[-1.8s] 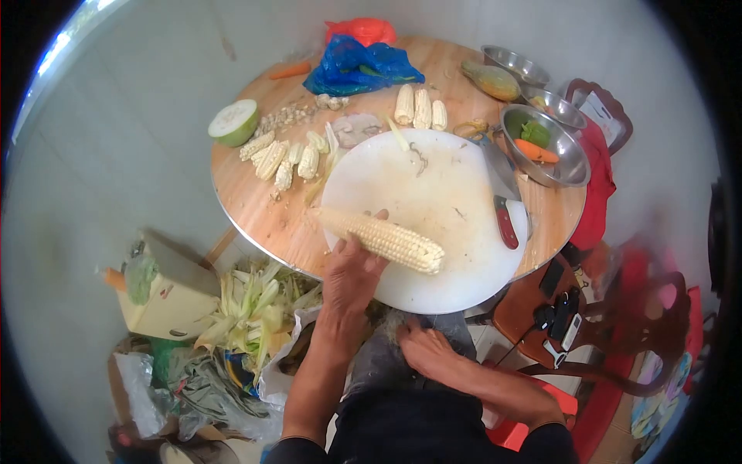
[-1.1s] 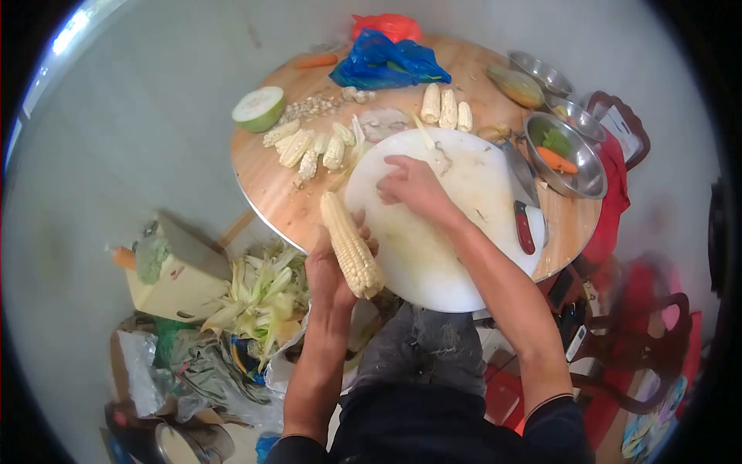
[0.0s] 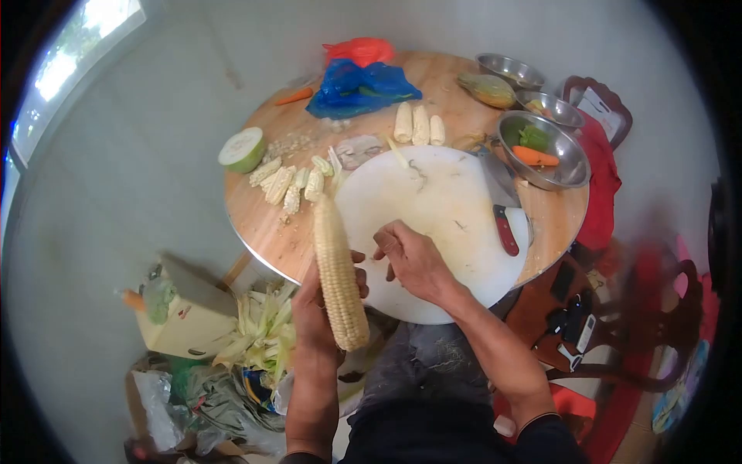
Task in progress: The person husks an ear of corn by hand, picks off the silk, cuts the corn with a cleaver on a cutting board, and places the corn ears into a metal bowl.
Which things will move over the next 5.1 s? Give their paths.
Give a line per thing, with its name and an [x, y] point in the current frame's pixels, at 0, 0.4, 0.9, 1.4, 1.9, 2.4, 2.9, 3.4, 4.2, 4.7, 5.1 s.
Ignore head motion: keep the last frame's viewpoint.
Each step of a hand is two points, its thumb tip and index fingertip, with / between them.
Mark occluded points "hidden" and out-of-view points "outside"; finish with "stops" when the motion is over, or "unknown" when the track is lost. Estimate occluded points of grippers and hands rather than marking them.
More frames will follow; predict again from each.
husked ear of corn: [339, 274] [400, 281] [413, 285] [430, 292] [434, 295] [417, 282] [424, 286] [418, 285] [426, 282] [438, 283] [435, 283]
left hand: [312, 260]/[342, 247] [386, 268]/[397, 248] [400, 269]/[412, 251] [417, 272]/[436, 263] [426, 273]/[441, 266] [406, 259]/[427, 258] [406, 262]/[428, 264] [407, 259]/[434, 260] [411, 258]/[437, 253] [422, 263]/[441, 249] [415, 263]/[440, 255]
right hand: [375, 247]/[381, 243] [410, 242]/[430, 243] [450, 235]/[454, 253] [460, 246]/[470, 258] [467, 235]/[475, 246] [455, 276]/[459, 282] [453, 275]/[456, 275] [440, 320]/[448, 323] [445, 308]/[453, 307] [437, 294]/[462, 288] [453, 325]/[470, 326]

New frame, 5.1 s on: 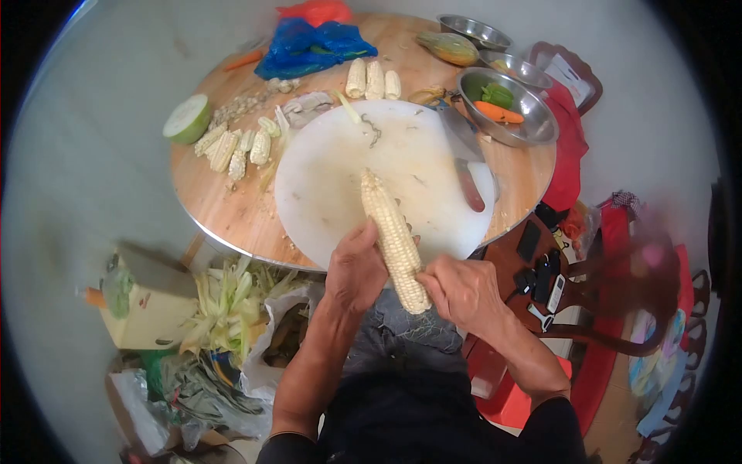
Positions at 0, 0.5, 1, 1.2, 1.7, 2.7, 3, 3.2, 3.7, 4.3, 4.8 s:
husked ear of corn: [394, 242] [389, 247] [396, 250] [390, 245] [402, 245] [411, 253] [413, 259] [418, 259] [423, 221] [439, 210] [387, 186]
left hand: [369, 220]/[398, 211] [357, 220]/[388, 208] [372, 221]/[400, 209] [365, 216]/[393, 205] [385, 224]/[397, 203] [388, 228]/[408, 214] [413, 246]/[413, 216] [427, 270]/[422, 219] [441, 257]/[389, 187] [456, 232]/[406, 143] [393, 211]/[383, 170]
right hand: [418, 289]/[437, 289] [419, 318]/[431, 320] [414, 263]/[430, 265] [437, 245]/[438, 245] [419, 254]/[437, 256] [424, 249]/[435, 246] [430, 224]/[434, 225] [440, 223]/[439, 228] [424, 246]/[422, 220] [441, 199]/[436, 196] [458, 183]/[475, 168]

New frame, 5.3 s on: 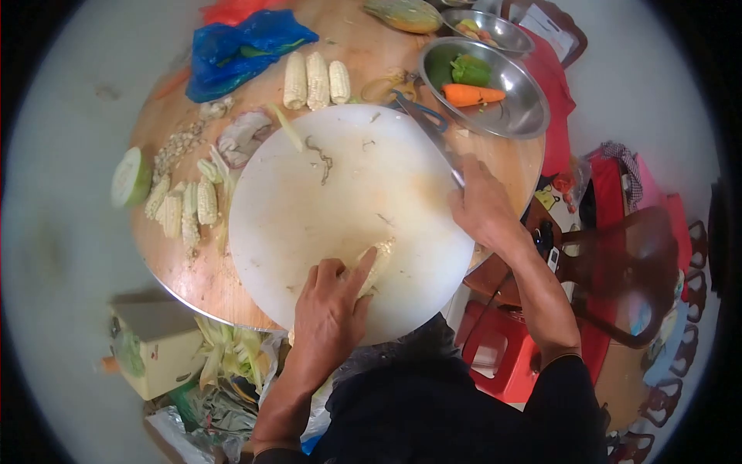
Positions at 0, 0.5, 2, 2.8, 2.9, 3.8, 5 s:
husked ear of corn: [362, 278] [362, 268] [340, 258] [334, 312] [347, 322] [355, 311] [357, 318]
cleaver with red handle: [436, 144] [393, 210] [365, 206] [408, 179] [408, 189] [399, 193] [399, 193]
left hand: [367, 300]/[372, 254] [358, 286]/[360, 248] [356, 266]/[345, 238] [320, 274]/[331, 246] [320, 292]/[367, 258] [339, 283]/[356, 255] [317, 262]/[367, 249]
right hand: [455, 190]/[464, 177] [445, 255]/[452, 254] [406, 243]/[422, 247] [437, 220]/[454, 212] [432, 229]/[449, 215] [396, 332]/[398, 331] [388, 261]/[390, 253]

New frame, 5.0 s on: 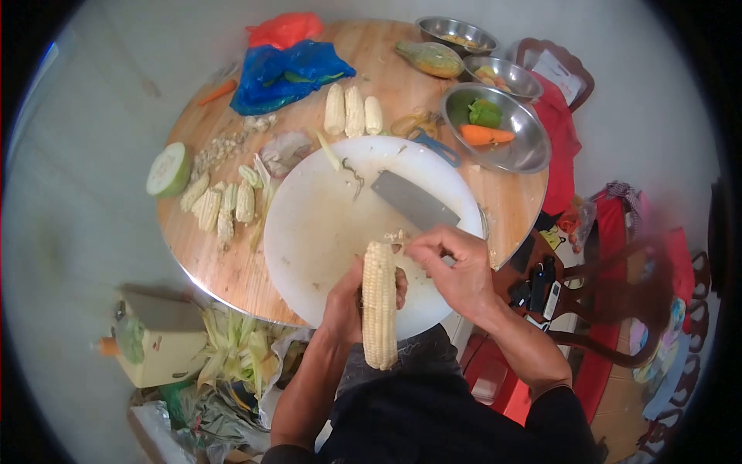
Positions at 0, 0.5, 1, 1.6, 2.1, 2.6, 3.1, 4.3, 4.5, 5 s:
husked ear of corn: [379, 305] [340, 287] [304, 314] [265, 320] [312, 272] [351, 253] [361, 254] [375, 267] [390, 249] [383, 255]
left hand: [352, 252]/[393, 249] [299, 245]/[335, 232] [257, 271]/[299, 254] [212, 284]/[244, 263] [238, 268]/[271, 251] [362, 327]/[354, 332] [347, 289]/[346, 306] [322, 237]/[322, 237] [296, 244]/[301, 241] [300, 217]/[317, 236]
right hand: [412, 251]/[414, 246] [415, 244]/[414, 231] [328, 269]/[327, 264] [252, 286]/[252, 279] [332, 319]/[337, 290] [372, 301]/[377, 268] [384, 301]/[384, 270] [420, 294]/[410, 256] [416, 283]/[422, 245] [412, 294]/[405, 280]

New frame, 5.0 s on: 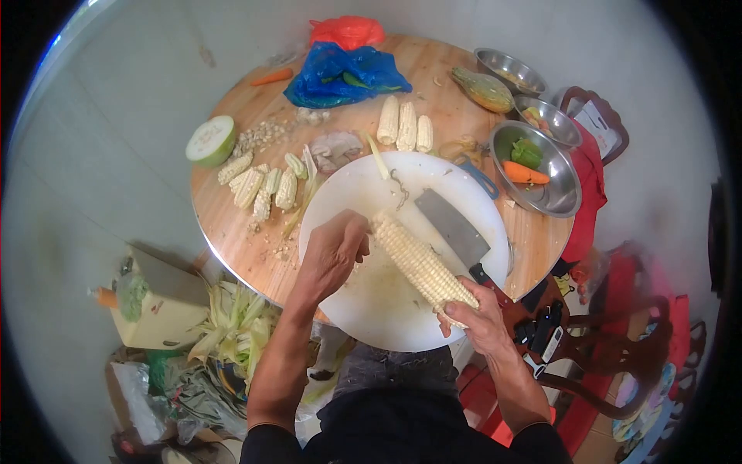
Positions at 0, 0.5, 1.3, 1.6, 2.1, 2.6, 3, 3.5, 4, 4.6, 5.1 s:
husked ear of corn: [423, 266] [437, 257] [431, 266] [431, 256] [412, 257] [413, 254] [409, 246] [451, 132] [441, 127] [443, 133] [443, 133]
left hand: [356, 214]/[365, 236] [389, 261]/[389, 270] [419, 278]/[420, 274] [420, 276]/[427, 260] [400, 255]/[407, 234] [388, 244]/[399, 232] [391, 253]/[387, 272] [342, 299]/[345, 312] [280, 346]/[284, 350] [315, 360]/[308, 357] [334, 359]/[333, 351]
right hand: [445, 307]/[437, 294] [473, 275]/[438, 282] [472, 278]/[430, 296] [436, 304]/[441, 284] [437, 278]/[448, 258] [438, 300]/[447, 267] [427, 283]/[420, 280] [446, 133]/[452, 160] [432, 130]/[442, 145] [453, 188]/[453, 177] [509, 299]/[502, 290]

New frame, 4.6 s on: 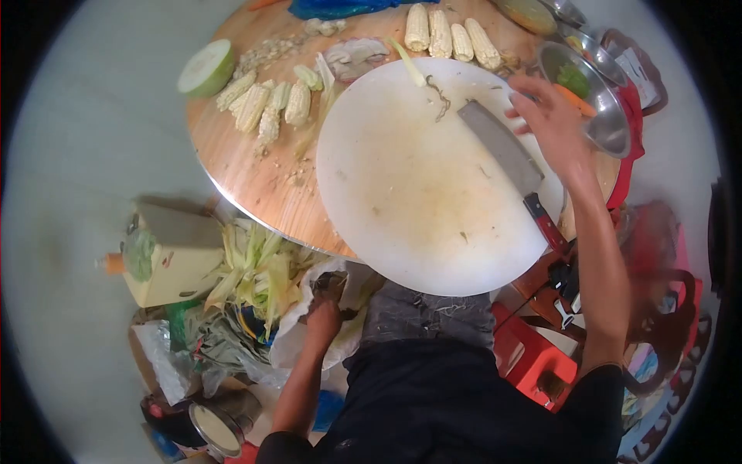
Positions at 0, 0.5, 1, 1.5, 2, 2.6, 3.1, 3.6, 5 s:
ear of corn in its husk: hidden hidden hidden hidden hidden hidden hidden [285, 232] [390, 188]
left hand: [339, 300]/[331, 298] [359, 297]/[358, 287] [364, 290]/[362, 282] [348, 282]/[346, 274] [343, 288]/[340, 282] [342, 296]/[338, 290] [321, 308]/[317, 294] [278, 304]/[255, 276] [441, 20]/[418, 15]
right hand: [515, 95]/[511, 85] [577, 243]/[569, 230] [567, 263]/[560, 254] [559, 248]/[549, 241] [558, 229]/[549, 223] [549, 228]/[542, 222] [542, 248]/[536, 244] [537, 155]/[529, 151] [474, 17]/[471, 29]

